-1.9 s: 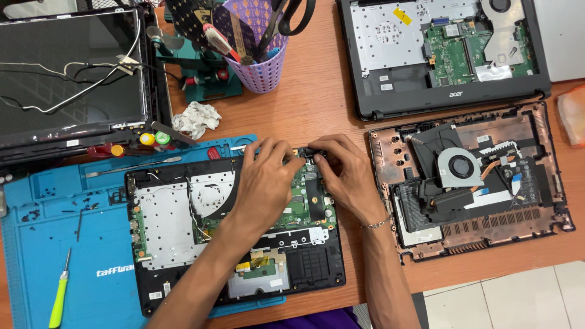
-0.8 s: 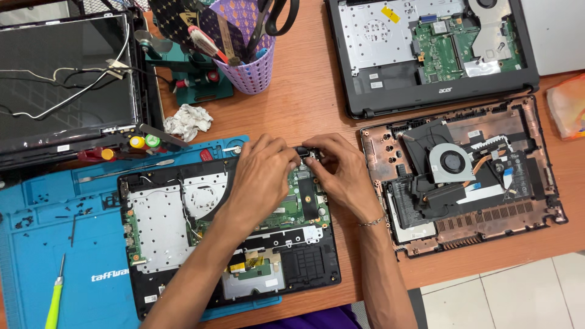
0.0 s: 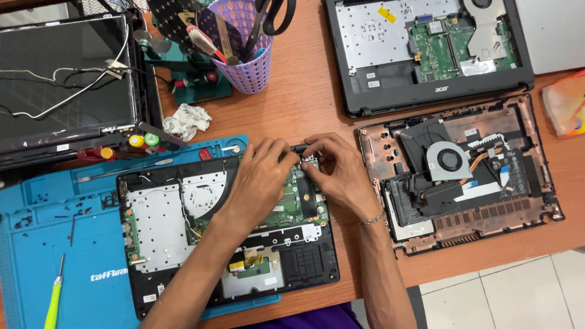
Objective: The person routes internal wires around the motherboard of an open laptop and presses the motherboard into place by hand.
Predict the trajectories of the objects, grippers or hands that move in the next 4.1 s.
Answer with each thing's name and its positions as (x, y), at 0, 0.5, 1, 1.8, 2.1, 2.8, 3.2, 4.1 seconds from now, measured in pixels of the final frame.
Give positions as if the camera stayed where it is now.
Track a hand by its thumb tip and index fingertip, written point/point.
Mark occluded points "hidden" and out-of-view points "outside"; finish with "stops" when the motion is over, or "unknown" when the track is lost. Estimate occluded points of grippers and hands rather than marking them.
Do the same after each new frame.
thin black laptop cable with connector: (301, 153) (299, 156) (298, 155) (300, 154) (295, 155) (296, 154) (294, 156) (291, 159)
left hand: (280, 179)/(295, 161) (293, 159)/(291, 155) (293, 164)/(291, 158) (295, 160)/(290, 158) (285, 161)/(283, 157) (288, 154)/(289, 152) (283, 156)/(286, 150) (283, 162)/(278, 163)
right hand: (305, 166)/(308, 154) (306, 168)/(305, 159) (317, 166)/(305, 157) (324, 169)/(305, 157) (324, 171)/(303, 160) (323, 171)/(301, 160) (293, 169)/(296, 152) (299, 171)/(295, 162)

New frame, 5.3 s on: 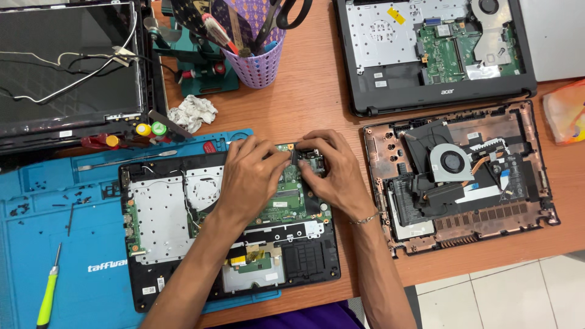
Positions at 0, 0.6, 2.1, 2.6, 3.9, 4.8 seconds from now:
left hand: (286, 164)/(288, 156) (282, 173)/(288, 163) (280, 167)/(290, 153) (277, 158)/(287, 152) (272, 159)/(285, 152) (272, 159)/(283, 151)

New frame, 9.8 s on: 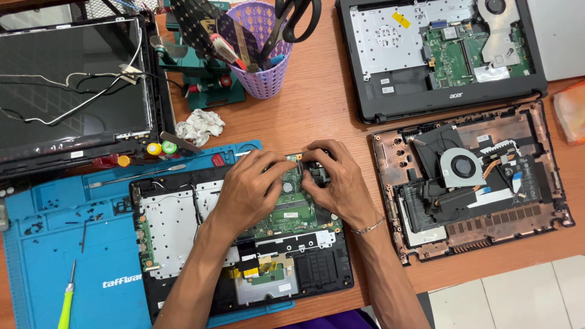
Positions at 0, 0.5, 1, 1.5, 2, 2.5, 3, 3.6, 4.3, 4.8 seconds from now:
right hand: (305, 173)/(305, 160) (303, 174)/(304, 159) (303, 173)/(305, 159) (303, 173)/(304, 159) (303, 173)/(303, 160) (304, 175)/(304, 159) (305, 173)/(306, 160) (304, 175)/(303, 161) (305, 176)/(304, 162) (313, 176)/(318, 161)

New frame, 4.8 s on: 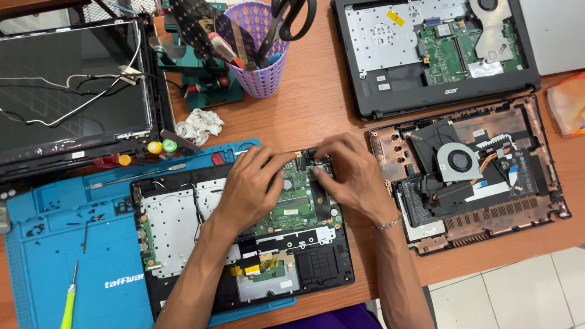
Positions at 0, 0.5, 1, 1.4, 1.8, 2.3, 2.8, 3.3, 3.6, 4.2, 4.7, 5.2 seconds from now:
right hand: (314, 170)/(318, 155) (306, 173)/(308, 163) (301, 174)/(309, 164) (302, 170)/(306, 163) (303, 170)/(306, 161) (303, 172)/(301, 155) (303, 171)/(307, 153) (302, 173)/(307, 156) stops

